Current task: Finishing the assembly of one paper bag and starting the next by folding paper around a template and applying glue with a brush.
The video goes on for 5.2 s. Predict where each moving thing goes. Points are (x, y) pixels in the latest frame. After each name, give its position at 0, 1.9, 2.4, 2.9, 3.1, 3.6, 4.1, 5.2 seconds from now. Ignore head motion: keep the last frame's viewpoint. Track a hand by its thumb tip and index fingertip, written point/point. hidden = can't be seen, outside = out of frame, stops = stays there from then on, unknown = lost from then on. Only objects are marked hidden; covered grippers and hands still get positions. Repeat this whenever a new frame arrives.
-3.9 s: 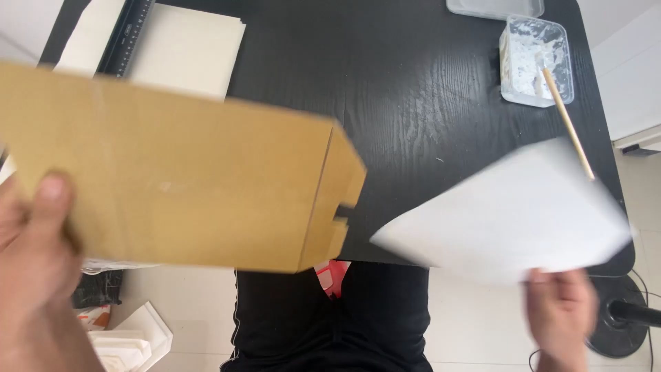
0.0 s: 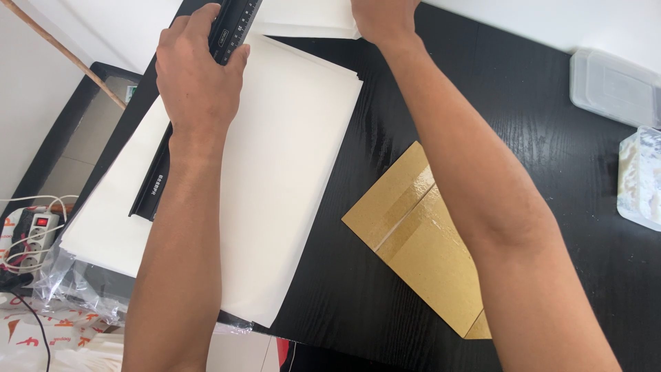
black ruler: (178, 145) (174, 147) (182, 135) (185, 131) (188, 132) (185, 125) (183, 130) (234, 62)
white paper sheet: (238, 176) (238, 176) (238, 176) (238, 176) (238, 176) (243, 175) (243, 177) (291, 207)
left hand: (242, 51)/(213, 10) (250, 59)/(221, 17) (255, 65)/(234, 36) (258, 71)/(241, 33) (259, 73)/(243, 32) (260, 71)/(243, 32) (258, 73)/(243, 33) (256, 74)/(244, 38)

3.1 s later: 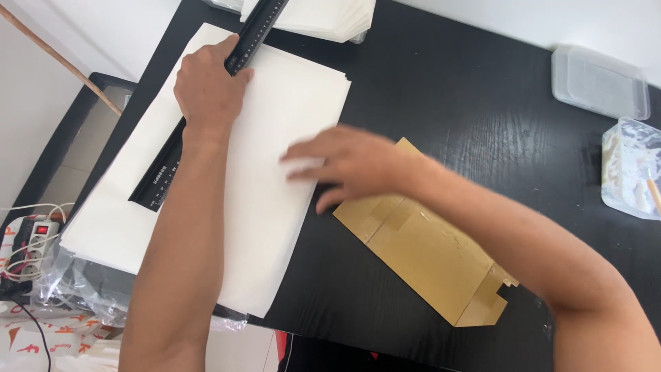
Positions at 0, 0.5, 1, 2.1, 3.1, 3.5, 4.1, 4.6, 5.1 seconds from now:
brown cardboard template: (429, 236) (429, 236) (429, 236) (429, 236) (540, 317) (589, 350) (510, 196) (466, 197) (464, 195)
black ruler: (181, 132) (177, 125) (176, 130) (225, 64) (204, 77) stops
white paper sheet: (233, 174) (234, 171) (233, 172) (279, 199) (438, 211) (436, 210) (439, 252) (439, 282) (439, 282)
left hand: (248, 73)/(231, 34) (248, 71)/(231, 34) (246, 73)/(231, 35) (245, 74)/(232, 40) (414, 198)/(412, 167) (419, 186)/(426, 167) (409, 191)/(423, 190) (415, 190)/(413, 178) (408, 184)/(405, 169)
right hand: (312, 205)/(292, 174) (299, 216)/(288, 208) (292, 208)/(292, 208) (357, 247)/(350, 248) (556, 354)/(630, 299) outside (586, 234)/(603, 202) (527, 207)/(526, 206) (527, 217)/(526, 204)

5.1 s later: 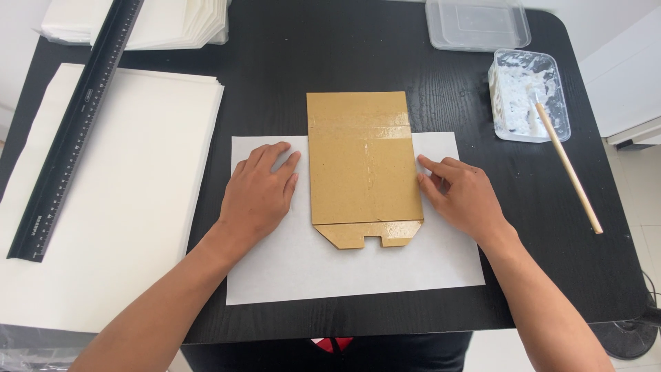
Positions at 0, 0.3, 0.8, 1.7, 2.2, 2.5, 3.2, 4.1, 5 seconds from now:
brown cardboard template: (364, 167) (362, 165) (358, 168) (357, 168) (357, 170) (357, 171) (381, 199) stops
white paper sheet: (353, 258) (353, 258) (353, 258) (353, 258) (353, 258) (353, 258) (353, 258) (353, 263) (363, 221)
left hand: (294, 173)/(296, 158) (298, 179)/(304, 162) (301, 183)/(306, 170) (303, 185)/(304, 168) (303, 185)/(304, 168) (303, 184)/(304, 168) (287, 181)/(278, 154) (267, 174)/(264, 168) (373, 179)/(370, 162)
right hand: (420, 174)/(421, 161) (421, 174)/(419, 161) (423, 175)/(417, 164) (416, 178)/(414, 165) (416, 178)/(413, 166) (416, 178)/(413, 164) (407, 188)/(407, 166) (406, 189)/(413, 162) (408, 188)/(412, 163)

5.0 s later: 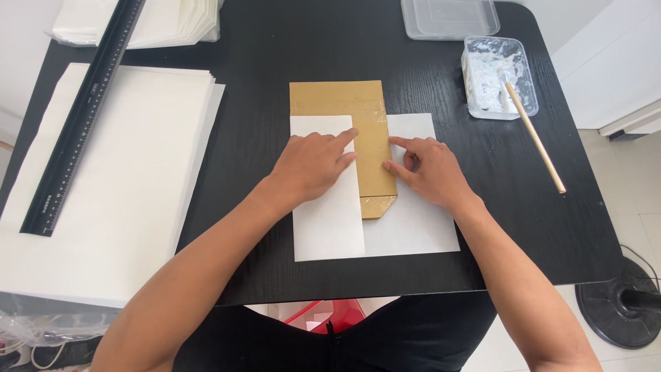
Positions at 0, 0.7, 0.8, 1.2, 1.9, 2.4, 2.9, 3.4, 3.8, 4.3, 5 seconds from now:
white paper sheet: (346, 196) (343, 193) (344, 194) (346, 192) (345, 192) (348, 186) stops
left hand: (351, 153)/(350, 141) (336, 171)/(348, 160) (335, 171)/(349, 159) (336, 171)/(349, 159) (337, 172)/(350, 159) (339, 174)/(350, 159) (339, 173)/(341, 142) (341, 171)/(344, 140) (342, 172)/(347, 142) (328, 165)/(332, 153) (289, 289)/(308, 273)
right hand: (387, 163)/(391, 141) (386, 162)/(390, 141) (388, 163)/(391, 141) (406, 155)/(425, 112) (398, 145)/(401, 147) (350, 164)/(359, 170) (346, 160)/(349, 148) (370, 142)/(365, 111) (357, 152)/(350, 126) (351, 155)/(340, 129) (352, 155)/(342, 130)

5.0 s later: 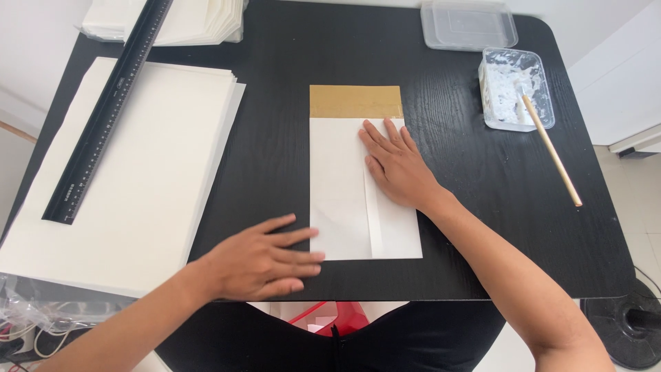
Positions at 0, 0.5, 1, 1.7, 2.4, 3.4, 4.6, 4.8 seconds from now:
brown cardboard template: (355, 103) (355, 103) (349, 102) (328, 117) (330, 118) (328, 119) (305, 137) (306, 136)
white paper sheet: (362, 186) (360, 185) (364, 185) (373, 195) (379, 199) (381, 191) (376, 201) (377, 201)
left hand: (304, 285)/(321, 271) (312, 178)/(324, 171) (327, 188)/(340, 173) (348, 199)/(360, 185) (356, 203)/(368, 166) (356, 200)/(366, 168) (348, 209)/(352, 179) (349, 209)/(356, 177)
right hand: (368, 157)/(358, 132) (384, 148)/(377, 125) (380, 154)/(380, 129) (368, 166)/(355, 141) (380, 176)/(359, 173) (410, 260)/(453, 223) (410, 273)/(420, 244) (416, 267)/(427, 240)

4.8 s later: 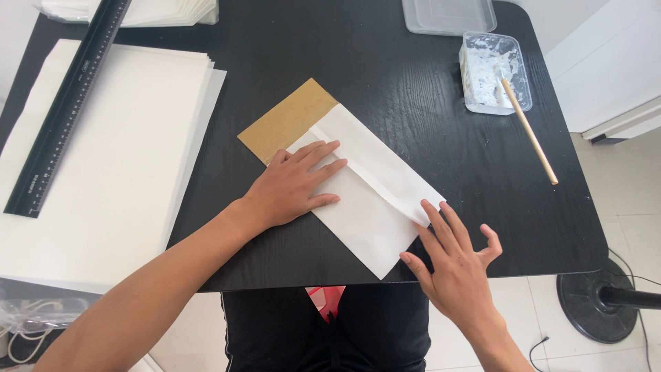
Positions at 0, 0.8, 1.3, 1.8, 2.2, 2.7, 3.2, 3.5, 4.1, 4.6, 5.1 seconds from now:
brown cardboard template: (290, 123) (310, 128) (292, 128) stops
wooden-handled glue brush: (528, 128) (529, 127) (602, 16) (594, 9) (581, 13) (573, 15) (574, 18) (574, 20) (565, 20) (568, 24) (584, 22)
left hand: (336, 197)/(343, 164) (374, 149)/(366, 139) (370, 148)/(351, 134) (369, 143)/(348, 133) (369, 143)/(349, 133) (368, 142)/(349, 135) (366, 140)/(344, 136) (367, 139)/(344, 136) (362, 135)/(343, 136) stops
right hand: (404, 252)/(415, 226) (509, 154)/(550, 139) (585, 20)/(578, 31) (591, 15)/(578, 28) (584, 24)/(562, 32) (571, 18)/(558, 31) (555, 23)/(551, 41) (549, 32)/(541, 50) (548, 32)/(531, 58) (549, 35)/(531, 64) (562, 29)/(546, 56)

